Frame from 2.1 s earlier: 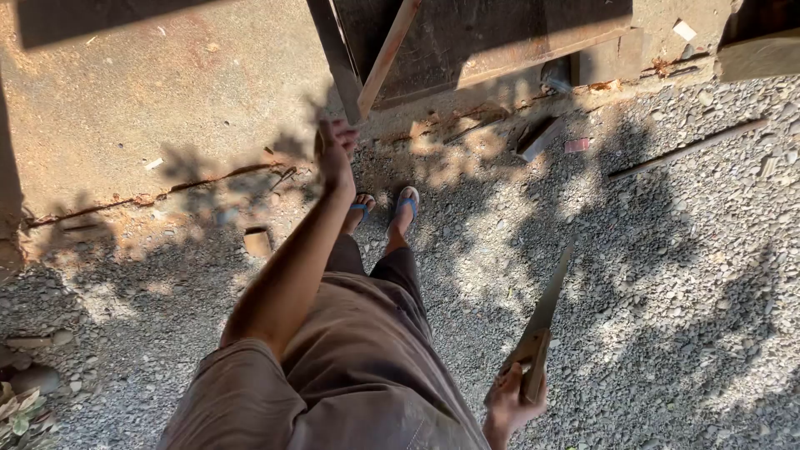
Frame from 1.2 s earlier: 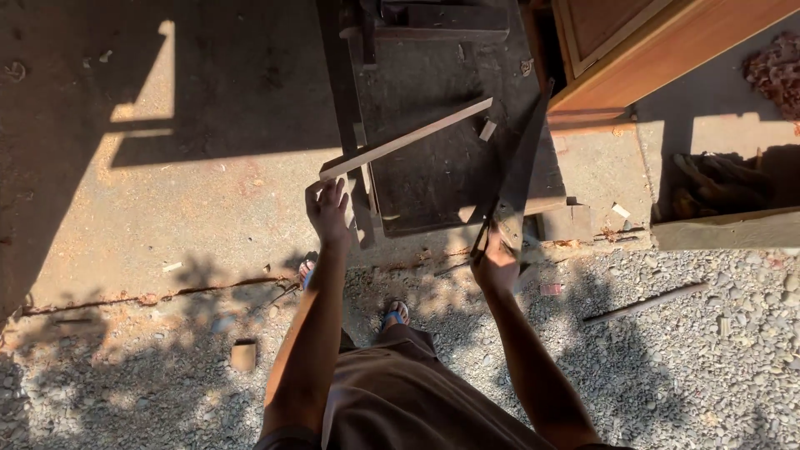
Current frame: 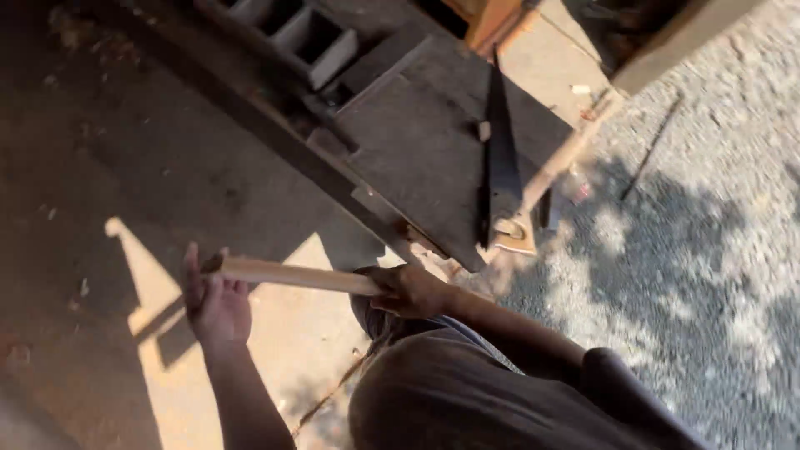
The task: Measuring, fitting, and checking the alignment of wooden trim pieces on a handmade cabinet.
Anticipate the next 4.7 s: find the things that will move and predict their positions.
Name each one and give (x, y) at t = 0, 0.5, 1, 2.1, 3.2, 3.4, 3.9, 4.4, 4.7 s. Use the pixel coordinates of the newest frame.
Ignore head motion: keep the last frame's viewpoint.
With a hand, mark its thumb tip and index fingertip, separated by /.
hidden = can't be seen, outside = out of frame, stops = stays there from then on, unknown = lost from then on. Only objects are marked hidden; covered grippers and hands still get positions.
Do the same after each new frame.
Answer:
wooden trim strip: (306, 278) (263, 232) (172, 169) (280, 117) (380, 137) (407, 209) (399, 221) (408, 218) (408, 219)
wooden hand plane: (369, 75) (369, 75) (369, 75) (369, 75) (443, 205) (457, 289) (471, 272) stops
left hand: (215, 264)/(195, 241) (230, 231)/(216, 213) (129, 135)/(109, 120) (308, 57)/(309, 49) (386, 136)/(394, 138) (421, 221)/(430, 223) (445, 256)/(448, 256) stops
right hand: (371, 300)/(356, 268) (298, 260)/(285, 231) (198, 205)/(188, 165) (357, 204)/(382, 193) (401, 283)/(397, 278) (421, 349)/(415, 340) (463, 306)/(451, 320) (462, 301)/(448, 322) (467, 298)/(452, 317)

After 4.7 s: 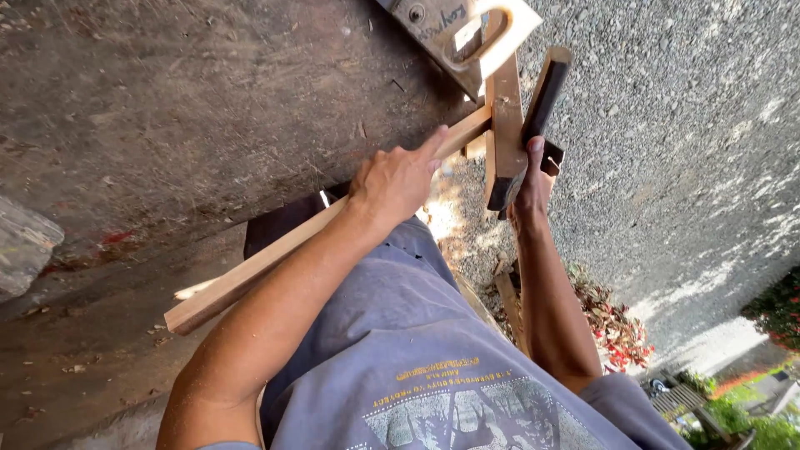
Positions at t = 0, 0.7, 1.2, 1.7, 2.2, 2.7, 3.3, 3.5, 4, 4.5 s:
wooden trim strip: (319, 225) (319, 223) (319, 222) (322, 232) (321, 227) (321, 227) (327, 228) (319, 241) (321, 257) outside
wooden hand plane: (506, 125) (509, 145) (509, 125) (535, 119) (509, 145) (509, 126) (514, 111) (511, 103) (587, 112) (231, 280)
left hand: (434, 167)/(438, 128) (433, 165)/(436, 128) (434, 163)/(438, 126) (434, 170)/(438, 132) (434, 168)/(437, 130) (430, 166)/(434, 128) (435, 169)/(440, 132) (420, 184)/(423, 143) (320, 267)/(318, 216) outside
right hand: (536, 148)/(529, 147) (539, 183)/(545, 177) (537, 153)/(539, 153) (565, 141)/(551, 140) (543, 187)/(544, 176) (541, 154)/(542, 154) (541, 112)/(532, 121) (541, 106)/(531, 107) (524, 214)/(555, 167) (307, 318)/(306, 279)

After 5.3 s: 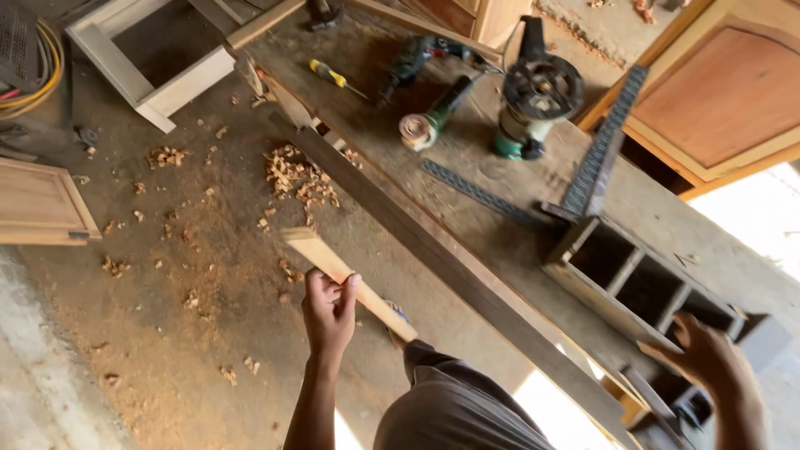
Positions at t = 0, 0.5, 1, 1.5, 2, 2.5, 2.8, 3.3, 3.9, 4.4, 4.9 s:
wooden trim strip: (352, 285) (178, 187) (159, 42) outside outside outside outside outside outside outside outside
left hand: (353, 281)/(338, 271) (125, 198)/(124, 195) (73, 27)/(81, 25) outside outside outside outside outside outside outside outside
right hand: (641, 353)/(659, 312) (211, 190)/(202, 174) (180, 52)/(193, 51) outside outside outside outside outside outside outside outside

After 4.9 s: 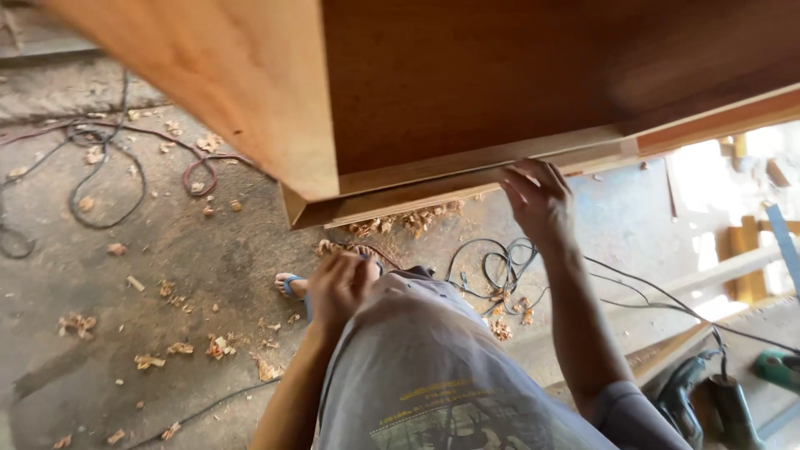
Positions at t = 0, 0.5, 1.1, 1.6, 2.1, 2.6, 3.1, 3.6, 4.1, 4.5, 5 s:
wooden trim strip: (462, 183) (458, 192) (445, 199) (444, 187) (441, 194) (455, 192) (470, 193) (459, 190) (468, 179) (472, 178) (470, 186)
left hand: (373, 260)/(365, 267) (339, 242)/(271, 224) (322, 220)/(289, 215) (312, 206)/(274, 196) (318, 217)/(268, 193) (337, 211)/(277, 201) (340, 205)/(275, 210) (335, 207)/(278, 217) (356, 250)/(314, 241) (407, 247)/(399, 237) (401, 247)/(393, 236)
right hand: (503, 183)/(505, 167) (569, 168)/(613, 143) (546, 178)/(584, 156) (544, 174)/(594, 151) (557, 171)/(595, 156) (555, 170)/(600, 160) (562, 168)/(593, 153) (571, 164)/(586, 158) (518, 194)/(536, 161) (526, 191)/(538, 162) (545, 203)/(568, 177)

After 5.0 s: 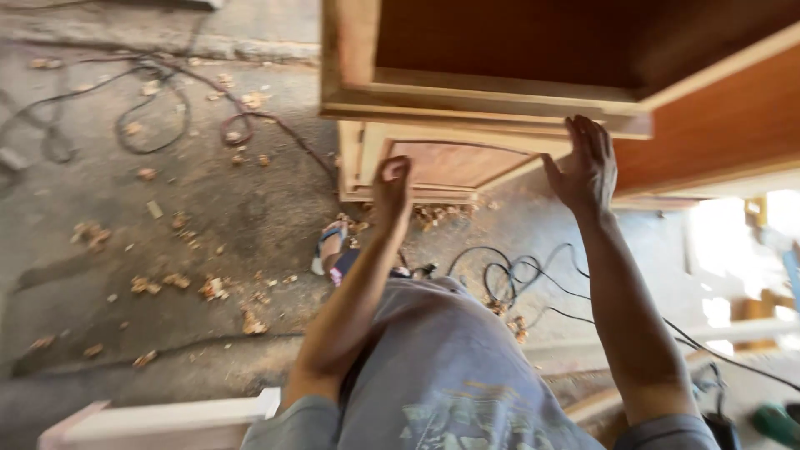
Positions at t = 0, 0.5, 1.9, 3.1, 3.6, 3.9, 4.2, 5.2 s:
wooden trim strip: (488, 120) (488, 124) outside outside outside outside outside outside
left hand: (412, 158)/(407, 152) (409, 120)/(411, 133) outside outside outside outside outside outside
right hand: (555, 148)/(581, 118) (518, 123)/(535, 105) outside outside outside outside outside outside

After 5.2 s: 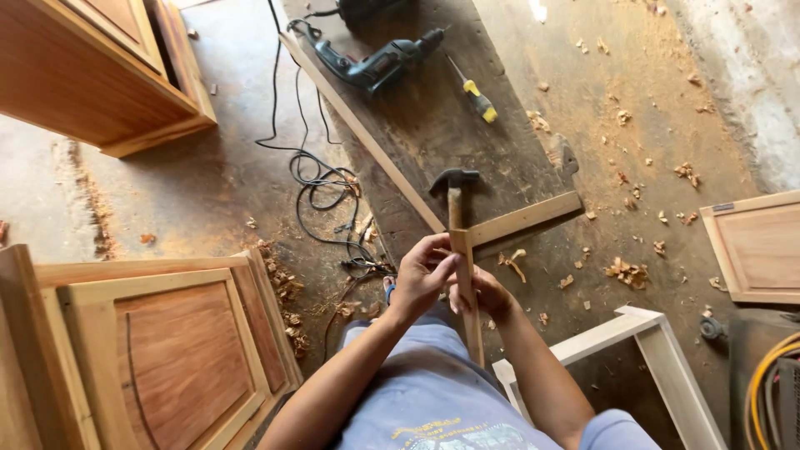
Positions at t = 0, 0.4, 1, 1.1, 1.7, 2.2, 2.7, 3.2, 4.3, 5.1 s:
wooden trim strip: (468, 294) (476, 318) (625, 287) (656, 272) (793, 135) outside outside outside outside outside
left hand: (457, 258)/(456, 239) (462, 282)/(465, 258) (630, 243)/(640, 233) (667, 231)/(675, 225) (797, 81)/(787, 86) outside outside outside outside outside
right hand: (472, 280)/(442, 274) (462, 324)/(475, 287) (601, 330)/(617, 305) (639, 321)/(638, 304) (781, 157)/(787, 138) outside outside outside outside outside

